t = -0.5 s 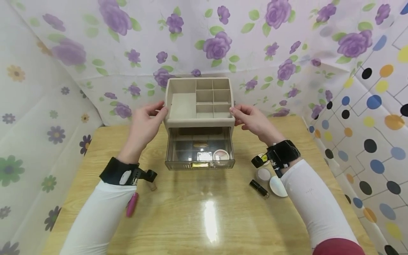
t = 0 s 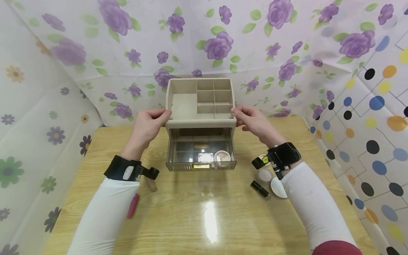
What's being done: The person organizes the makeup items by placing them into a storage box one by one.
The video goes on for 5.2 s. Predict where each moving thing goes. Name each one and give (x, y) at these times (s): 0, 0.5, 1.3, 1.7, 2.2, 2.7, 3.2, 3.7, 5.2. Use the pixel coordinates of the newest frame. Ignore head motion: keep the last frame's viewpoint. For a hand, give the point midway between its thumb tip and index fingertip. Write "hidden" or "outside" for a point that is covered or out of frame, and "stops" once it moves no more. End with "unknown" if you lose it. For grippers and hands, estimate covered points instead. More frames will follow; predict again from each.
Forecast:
round pale pink compact: (265, 176) (265, 176) (265, 176) (263, 176) (263, 175) (263, 175) (263, 175) (263, 171) (230, 140)
right hand: (229, 114) (230, 115) (257, 164) (256, 175) (256, 176) (255, 175) (255, 175) (253, 169) (227, 141)

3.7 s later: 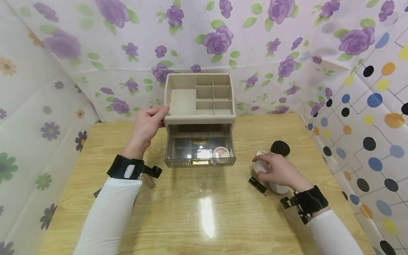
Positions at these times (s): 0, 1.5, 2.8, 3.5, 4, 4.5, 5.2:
round pale pink compact: (261, 167) (232, 137) (191, 146) (188, 148) (187, 149) (187, 150) (186, 154)
right hand: (252, 166) (227, 138) (186, 150) (185, 154) (186, 156) (184, 154) (184, 147)

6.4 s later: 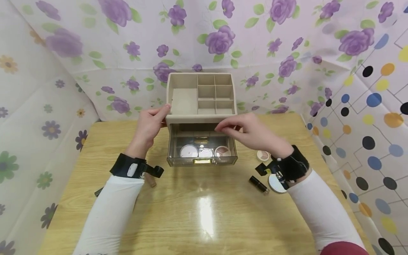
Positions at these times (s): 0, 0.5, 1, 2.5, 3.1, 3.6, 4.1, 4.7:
right hand: (217, 131) (251, 130) (262, 145) (257, 156) (255, 158) stops

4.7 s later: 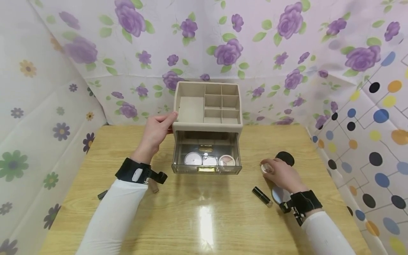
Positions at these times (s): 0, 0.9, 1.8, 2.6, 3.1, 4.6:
small round cream concealer pot: (266, 167) (268, 159) (256, 145) (234, 145) (223, 144) (209, 148)
right hand: (258, 168) (259, 157) (250, 144) (228, 144) (217, 145) (204, 144)

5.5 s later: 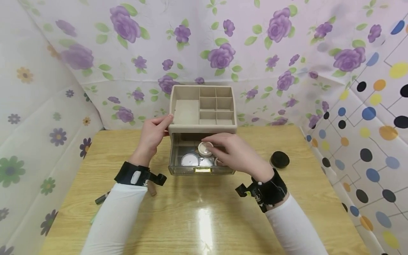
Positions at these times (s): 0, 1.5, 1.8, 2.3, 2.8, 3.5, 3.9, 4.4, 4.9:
translucent drawer with gold handle: (203, 156) (203, 156) (203, 156) (203, 156) (203, 156) (204, 149) (203, 148) (204, 145) (203, 140)
right hand: (203, 144) (196, 180) (197, 175) (195, 175) (196, 173) (200, 162) (199, 160) (199, 154) (198, 145)

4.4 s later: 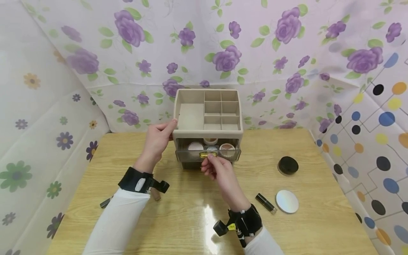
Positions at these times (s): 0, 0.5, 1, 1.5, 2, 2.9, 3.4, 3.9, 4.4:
translucent drawer with gold handle: hidden (207, 156) (207, 156) (207, 156) (207, 156) (206, 155) (207, 156) (206, 161) (206, 167)
right hand: (204, 159) (202, 150) (202, 147) (202, 148) (201, 160) (204, 156) (203, 157) (204, 168) (205, 181)

